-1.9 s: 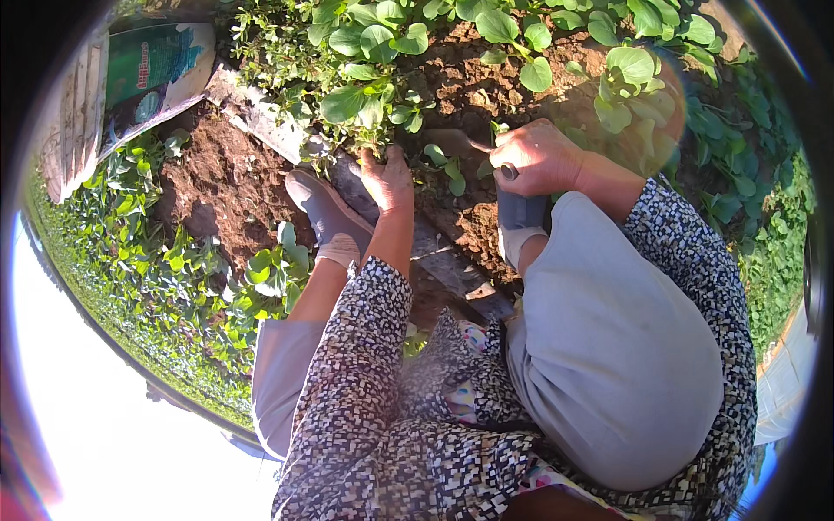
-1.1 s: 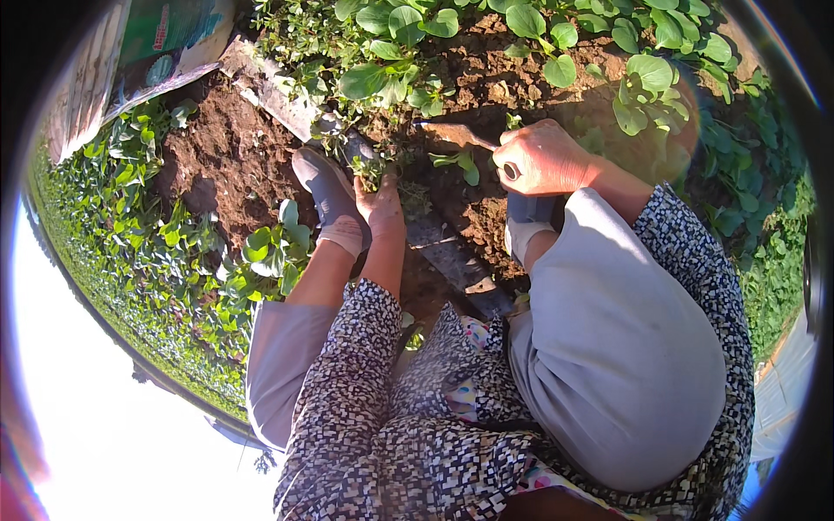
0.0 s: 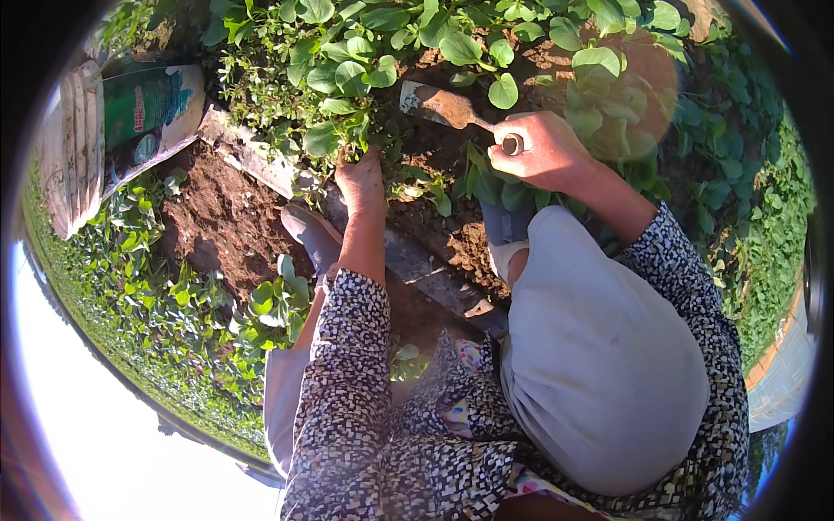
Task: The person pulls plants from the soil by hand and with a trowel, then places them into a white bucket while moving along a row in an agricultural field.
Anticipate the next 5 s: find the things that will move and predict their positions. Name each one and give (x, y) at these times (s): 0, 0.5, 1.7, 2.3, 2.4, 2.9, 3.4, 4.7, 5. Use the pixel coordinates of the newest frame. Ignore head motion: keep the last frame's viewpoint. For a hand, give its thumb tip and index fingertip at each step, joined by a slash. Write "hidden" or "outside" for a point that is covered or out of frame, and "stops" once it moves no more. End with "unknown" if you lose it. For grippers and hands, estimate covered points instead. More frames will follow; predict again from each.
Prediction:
small metal hand trowel: (459, 113) (452, 122) (424, 151) (422, 157) (427, 158) (419, 158) (406, 129) (411, 121) (397, 117)
bunch of small-leaved weeds: (354, 141) (354, 138) (326, 152) (314, 123) (318, 123) (321, 106) (327, 100) (318, 131) (306, 126)
left hand: (374, 146)/(361, 135) (376, 143)/(376, 135) (339, 146)/(324, 143) (346, 107)/(335, 104) (348, 106)/(336, 105) (363, 105)/(338, 97) (355, 101)/(335, 100) (336, 131)/(332, 123) (329, 118)/(309, 116)
right hand: (501, 156)/(519, 155) (480, 149)/(489, 155) (457, 184)/(464, 182) (421, 167)/(432, 166) (424, 166)/(433, 165) (408, 172)/(429, 170) (422, 165)/(446, 164) (426, 146)/(440, 143) (403, 136)/(417, 134)

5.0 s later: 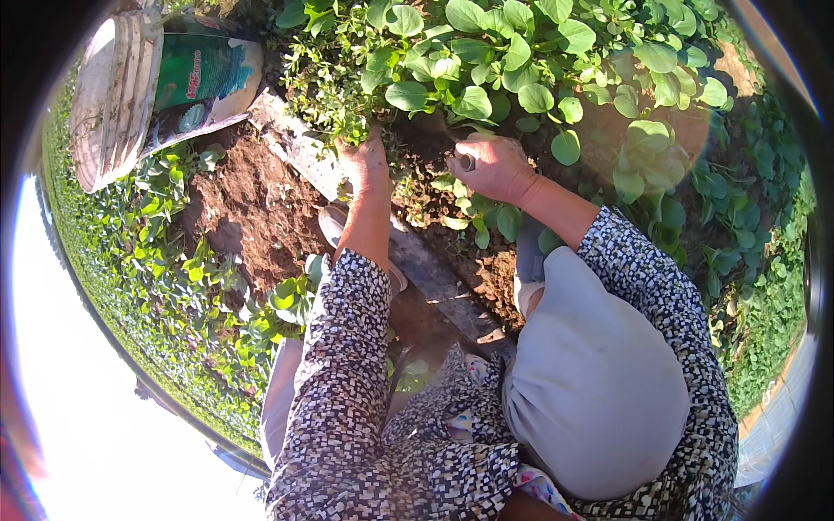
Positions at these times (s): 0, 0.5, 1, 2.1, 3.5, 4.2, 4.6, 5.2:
small metal hand trowel: (452, 143) (464, 137) (464, 153) (453, 171) (450, 174) (434, 173) (427, 176) (428, 166)
bunch of small-leaved weeds: (356, 130) (350, 94) (326, 122) (362, 141) (352, 165) (349, 176) (347, 166) (351, 186)
left hand: (380, 128)/(360, 120) (360, 98)/(351, 89) (352, 120)/(366, 127) (386, 172)/(361, 127) (367, 166)/(355, 162) (364, 172)/(354, 168) (349, 165)/(358, 157) (355, 177)/(359, 170)
right hand: (456, 162)/(468, 163) (455, 154)/(468, 156) (459, 167)/(471, 169) (477, 206)/(487, 205) (478, 203)/(486, 201) (454, 194)/(461, 192) (449, 206)/(456, 207) (452, 192)/(457, 189)

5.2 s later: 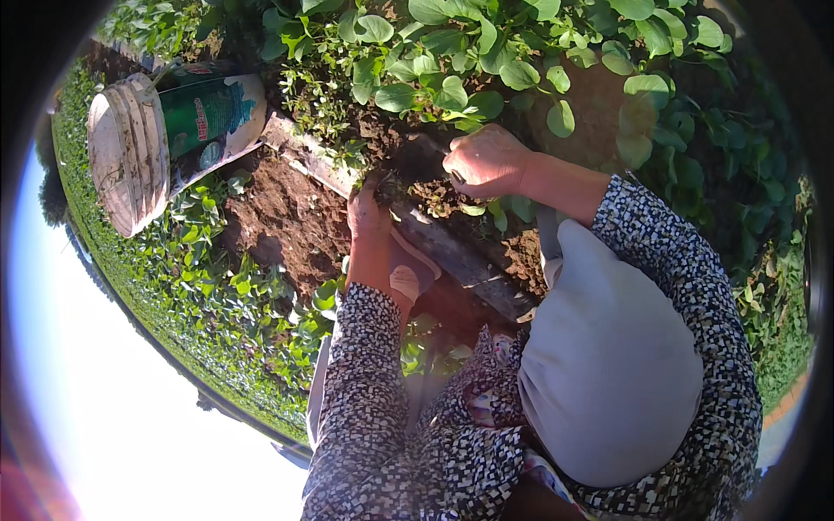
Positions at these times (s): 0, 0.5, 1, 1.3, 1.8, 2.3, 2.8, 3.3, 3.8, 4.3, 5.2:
small metal hand trowel: (435, 156) (452, 166) (457, 173) (440, 179) (445, 173) (457, 158) (471, 166) (477, 197) (506, 213) (494, 168) (542, 110)
bunch of small-leaved weeds: (374, 185) (394, 191) (380, 183) (379, 182) (362, 189) (346, 170) (383, 182) (426, 203) (380, 189) (367, 190) (126, 154)
left hand: (375, 176)/(379, 169) (412, 192)/(383, 187) (393, 187)/(393, 186) (391, 184)/(390, 187) (379, 187)/(381, 185) (360, 174)/(366, 175) (401, 186)/(385, 184) (443, 206)/(425, 202) (396, 186)/(382, 192) (360, 182)/(370, 175) (156, 166)/(131, 167)
right hand: (462, 178)/(468, 174) (488, 185)/(493, 180) (478, 197)/(479, 193) (466, 198)/(467, 193) (473, 199)/(471, 192) (488, 190)/(491, 184) (506, 197)/(508, 192) (514, 220)/(515, 217) (529, 235)/(529, 227) (534, 212)/(543, 205) (587, 165)/(603, 169)

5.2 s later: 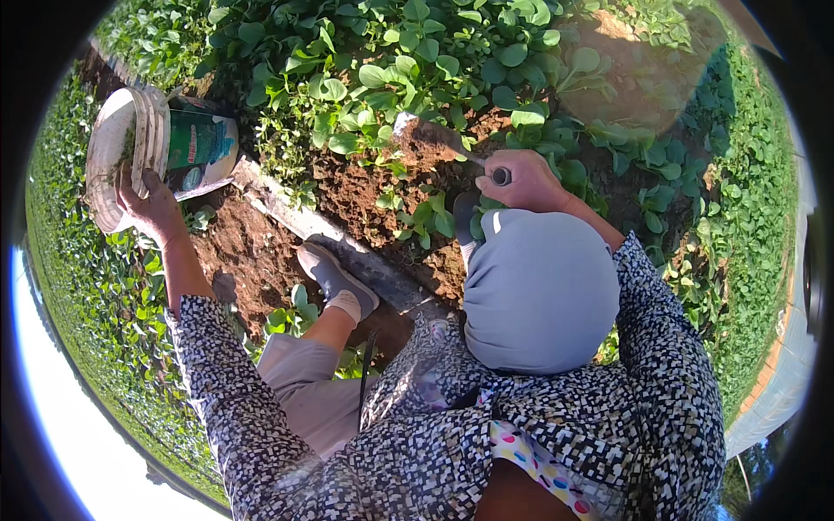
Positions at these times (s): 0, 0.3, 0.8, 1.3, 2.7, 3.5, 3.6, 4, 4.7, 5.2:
small metal hand trowel: (450, 145) (564, 133) (623, 271) (632, 250) (382, 98) (284, 58) (295, 53) (298, 43) (704, 103) (500, 167)
left hand: (151, 173)/(131, 167) (354, 208)/(351, 195) (407, 221)/(405, 215) (424, 228)/(421, 219) (407, 239)/(406, 232) (441, 208)/(443, 200) (434, 207)/(435, 205) (427, 219)/(428, 217) (435, 207)/(437, 203) (459, 104)/(462, 94)
right hand: (486, 180)/(500, 182) (604, 180)/(606, 197) (631, 252)/(622, 254) (651, 264)/(647, 276) (402, 119)/(417, 127) (311, 80)/(332, 87) (310, 73)/(329, 79) (305, 60)/(325, 64) (717, 151)/(708, 187) (504, 201)/(515, 217)

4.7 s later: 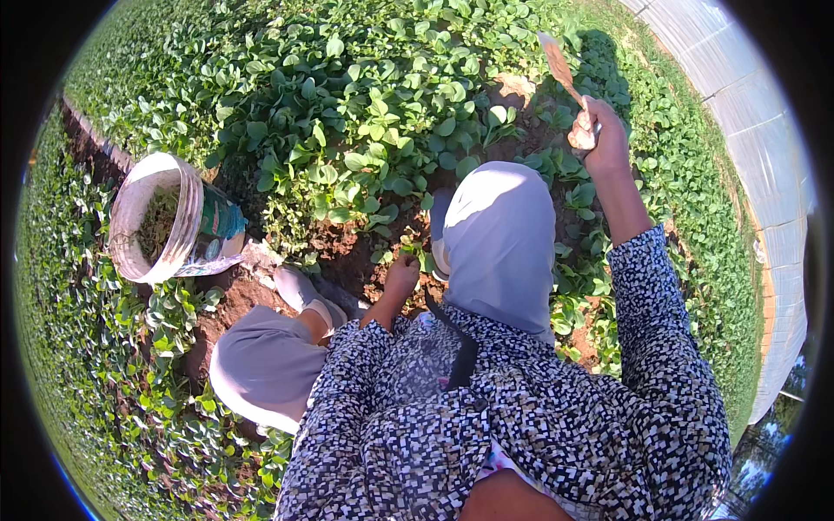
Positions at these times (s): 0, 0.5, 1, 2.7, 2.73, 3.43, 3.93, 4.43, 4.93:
small metal hand trowel: (567, 81) (462, 202) (457, 192) (434, 185) (437, 186) (426, 184) (423, 186) (413, 183) (397, 174)
bunch of leafy weeds with roots: hidden hidden hidden (363, 159) (363, 160) (361, 140) (338, 139) (331, 140) (329, 144)
left hand: (416, 261)/(416, 260) (419, 167)/(419, 160) (396, 184)/(394, 171) (361, 185)/(364, 176) (360, 184)/(363, 175) (385, 141)/(374, 129) (352, 156)/(349, 151) (348, 158)/(344, 154) (345, 150)/(342, 147)
right hand: (585, 100)/(591, 121) (474, 224)/(486, 234) (460, 207)/(470, 212) (433, 192)/(440, 197) (435, 193)/(441, 199) (421, 189)/(429, 193) (417, 189)/(424, 192) (410, 185)/(414, 192) (401, 186)/(406, 186)

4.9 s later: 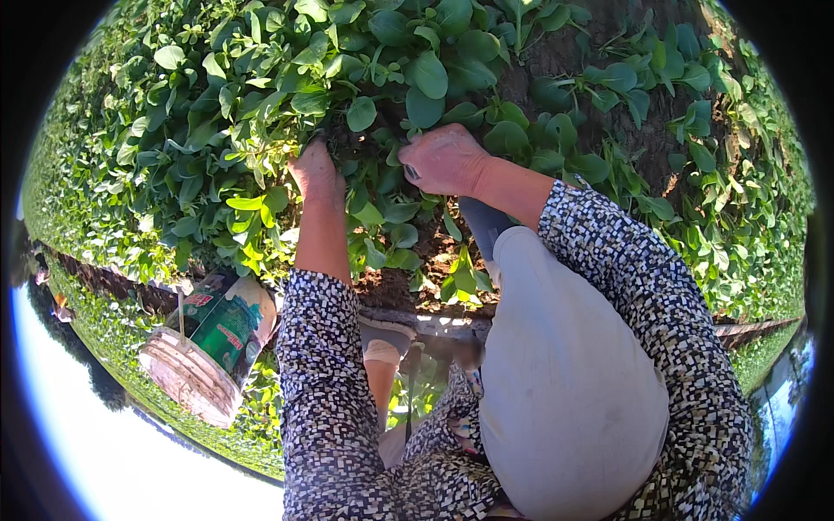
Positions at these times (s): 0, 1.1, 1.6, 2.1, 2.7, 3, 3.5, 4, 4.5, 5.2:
small metal hand trowel: (400, 150) (461, 145) (468, 145) (518, 146) (495, 148) (497, 149) (492, 158) (488, 156) (478, 150) (448, 130)
bunch of leafy weeds with roots: (289, 138) (322, 115) (307, 102) (357, 155) (378, 94) (359, 101) (361, 58) (318, 116) (358, 80) (375, 35)
left hand: (314, 133)/(310, 124) (388, 149)/(346, 146) (332, 119)/(335, 111) (375, 163)/(378, 155) (400, 105)/(395, 96) (387, 138)/(380, 115) (407, 61)/(383, 57) (307, 93)/(323, 79) (372, 94)/(370, 86) (400, 48)/(392, 44)
right hand: (414, 169)/(422, 163) (490, 163)/(498, 158) (481, 167)/(496, 163) (538, 189)/(556, 190) (506, 169)/(526, 172) (502, 171)/(519, 173) (474, 165)/(488, 167) (476, 173)/(491, 174) (466, 161)/(484, 166) (420, 139)/(442, 146)

